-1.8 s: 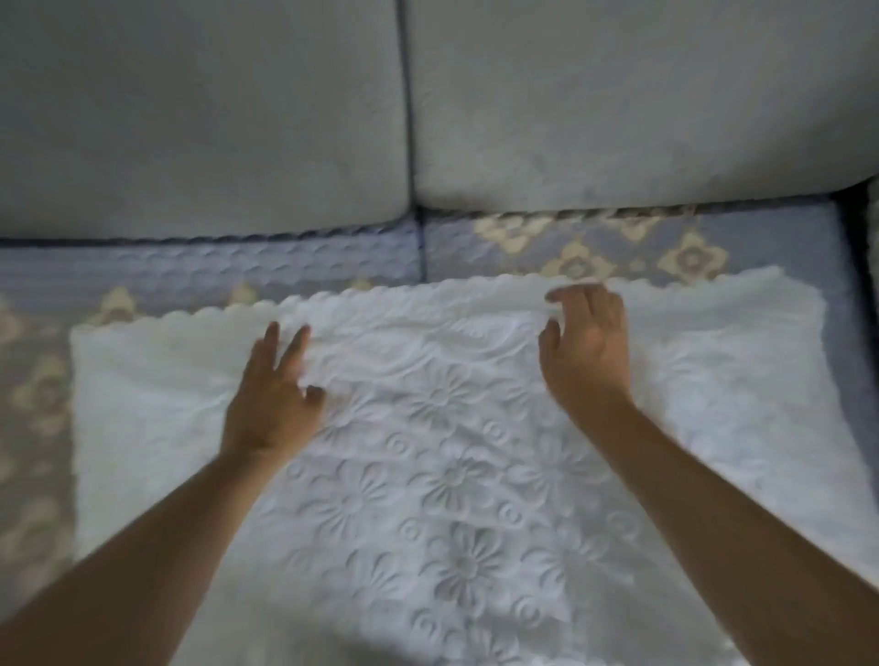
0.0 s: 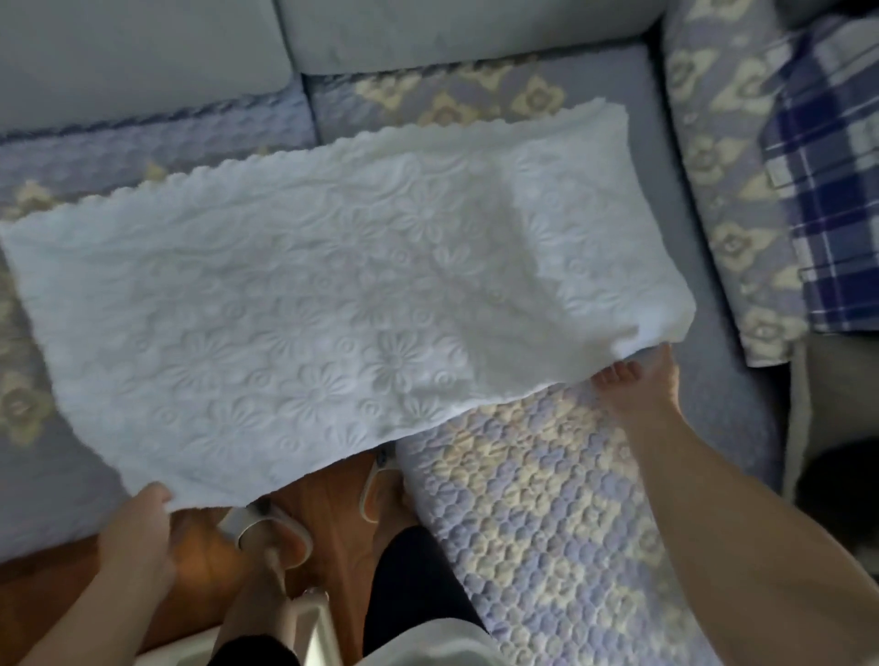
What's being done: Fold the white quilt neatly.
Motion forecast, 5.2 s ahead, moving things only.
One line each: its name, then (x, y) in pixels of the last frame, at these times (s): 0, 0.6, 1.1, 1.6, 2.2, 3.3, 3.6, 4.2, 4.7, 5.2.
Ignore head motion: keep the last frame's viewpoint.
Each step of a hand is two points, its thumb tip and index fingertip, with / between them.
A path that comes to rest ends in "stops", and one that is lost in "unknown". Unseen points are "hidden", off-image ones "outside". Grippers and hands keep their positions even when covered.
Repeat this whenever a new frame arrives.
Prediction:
white embossed floral quilt: hidden hidden (218, 322) (143, 356) (148, 352) (185, 344) (30, 377) hidden hidden (168, 385)

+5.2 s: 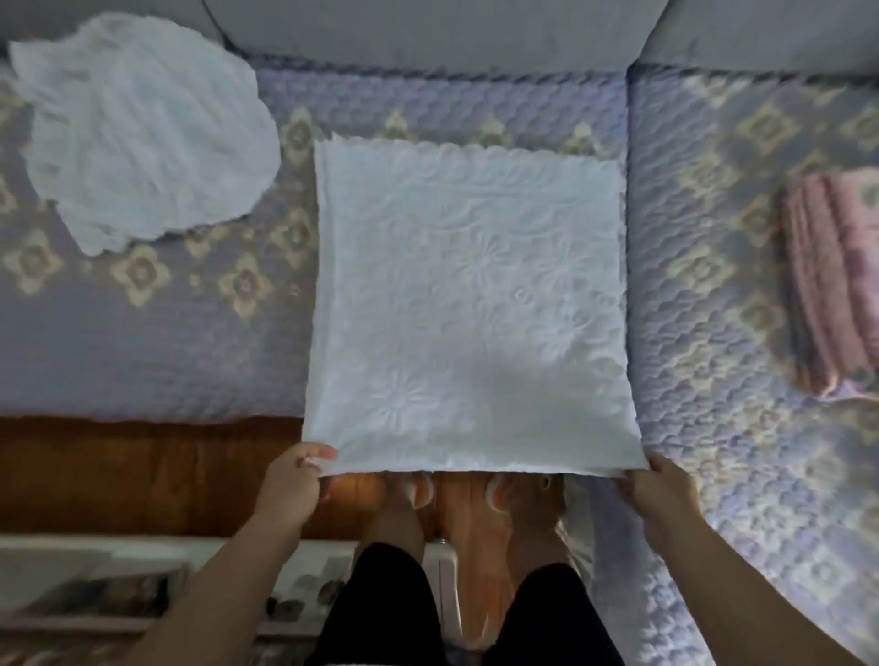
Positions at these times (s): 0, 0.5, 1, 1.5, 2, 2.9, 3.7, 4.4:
white embossed floral quilt: (471, 309) (454, 283) (410, 295) (403, 290) (409, 290) (423, 285) stops
left hand: (308, 470)/(334, 458) (327, 467)/(347, 463) (335, 323)/(330, 324) (329, 335)/(326, 330) (337, 341)/(341, 335) (319, 335)/(322, 310) (348, 340)/(304, 327) (321, 354)/(327, 338)
right hand: (618, 482)/(617, 460) (431, 309)/(425, 309) (334, 255)/(328, 266) (337, 248)/(329, 264) (351, 258)/(352, 258) (347, 280)/(318, 263) (353, 192)/(322, 183) (340, 172)/(327, 172)

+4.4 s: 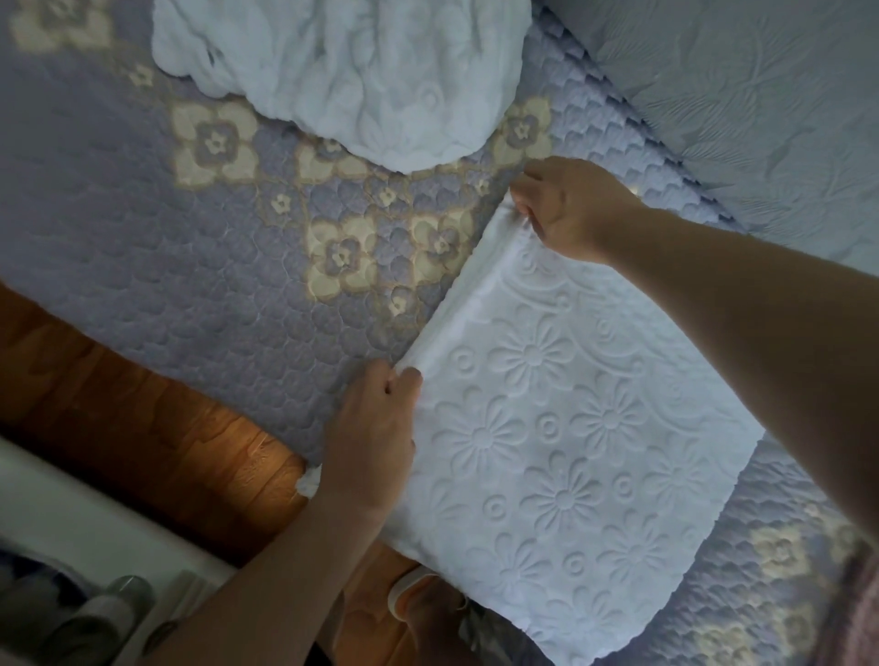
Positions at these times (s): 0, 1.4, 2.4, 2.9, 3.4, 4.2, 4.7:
white embossed floral quilt: (556, 419) (571, 399) (555, 426) (563, 413) (562, 436) (687, 395) (646, 372)
left hand: (379, 410)/(401, 397) (488, 366)/(489, 311) (532, 285)/(533, 227) (393, 468)/(339, 439) (377, 481)/(328, 442) (624, 221)/(633, 230) (622, 244)/(615, 193)
right hand: (543, 213)/(530, 202) (563, 192)/(547, 191) (717, 345)/(747, 327) (603, 616)/(616, 615) outside/(587, 652) (842, 439)/(798, 430) (775, 414)/(761, 426)

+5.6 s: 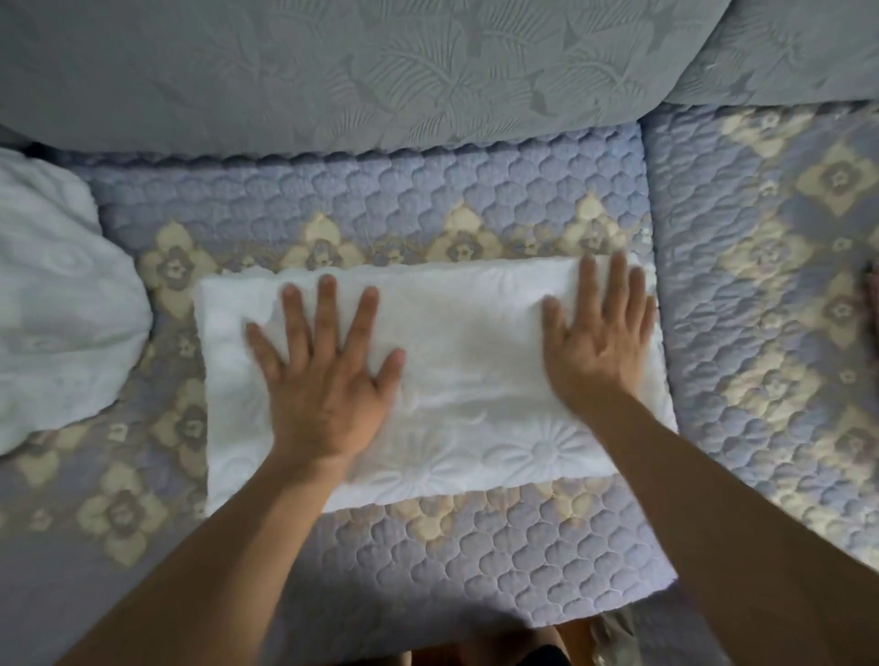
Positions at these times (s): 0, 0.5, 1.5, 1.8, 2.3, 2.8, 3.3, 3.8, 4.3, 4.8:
white embossed floral quilt: (439, 378) (424, 390) (596, 357) (581, 353) (576, 352) (583, 365) outside hidden outside outside
left hand: (392, 353)/(364, 297) (277, 351)/(210, 314) (696, 375)/(628, 280) (592, 393)/(575, 331) (613, 404)/(596, 339) (532, 431)/(517, 408) outside unknown
right hand: (556, 298)/(592, 258) (408, 327)/(430, 277) (665, 298)/(661, 285) (629, 344)/(636, 303) (625, 306)/(655, 268) (646, 297)/(636, 318) outside unknown

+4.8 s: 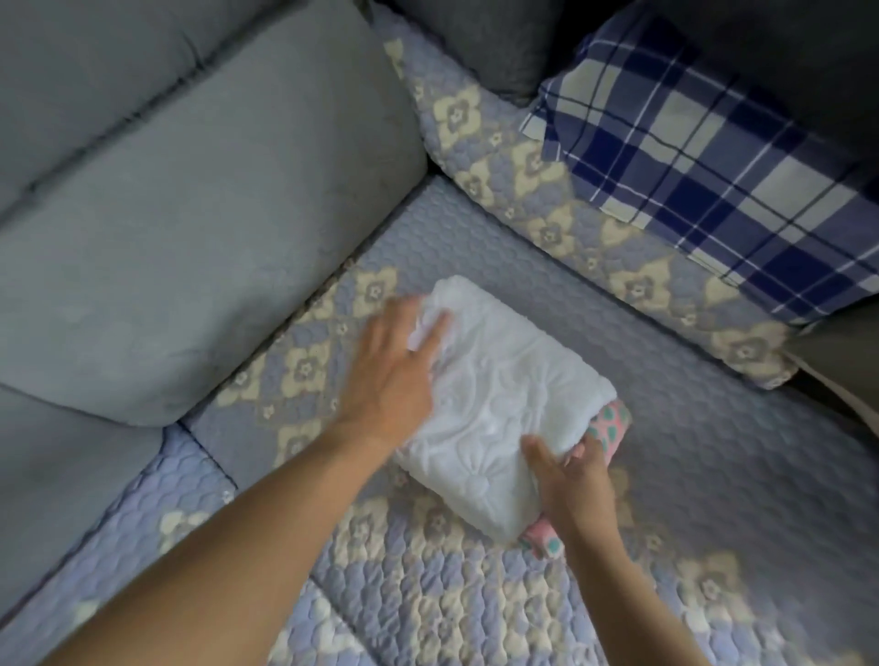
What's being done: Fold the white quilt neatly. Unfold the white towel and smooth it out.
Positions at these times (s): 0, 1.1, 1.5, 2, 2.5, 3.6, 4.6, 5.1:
white embossed floral quilt: (494, 405) (464, 426) stops
left hand: (428, 371)/(440, 316) outside outside outside unknown
right hand: (530, 438)/(562, 425) outside outside outside unknown

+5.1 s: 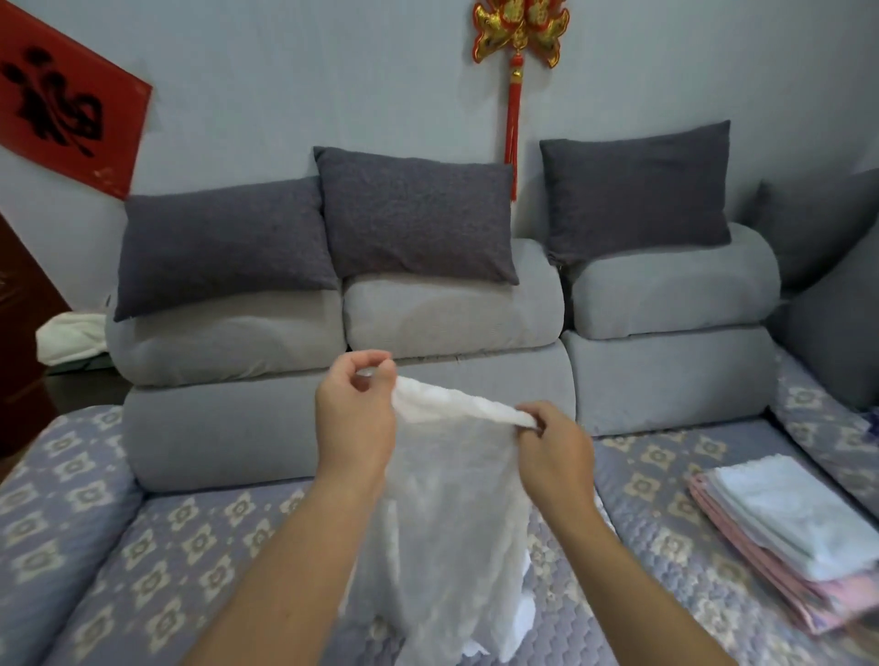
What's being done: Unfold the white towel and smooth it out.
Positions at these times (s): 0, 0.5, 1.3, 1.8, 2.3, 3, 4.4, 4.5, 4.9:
thin white towel: (446, 515) (465, 463) (441, 547) (413, 607) (397, 578) (385, 419) (359, 580) (341, 559) (366, 484)
left hand: (384, 360)/(390, 359) (372, 397)/(364, 366) (258, 480)/(266, 495) (154, 657)/(146, 644) (211, 428)/(209, 431) (179, 343)/(173, 349) (178, 496)/(183, 496) (232, 452)/(249, 449) (303, 419)/(300, 388)
right hand: (532, 430)/(512, 414) (522, 288)/(550, 321) (611, 469)/(593, 457) (593, 645)/(583, 645) (588, 511)/(591, 510) (555, 420)/(567, 416) (480, 545)/(497, 556) (436, 519)/(436, 499) (362, 397)/(359, 405)

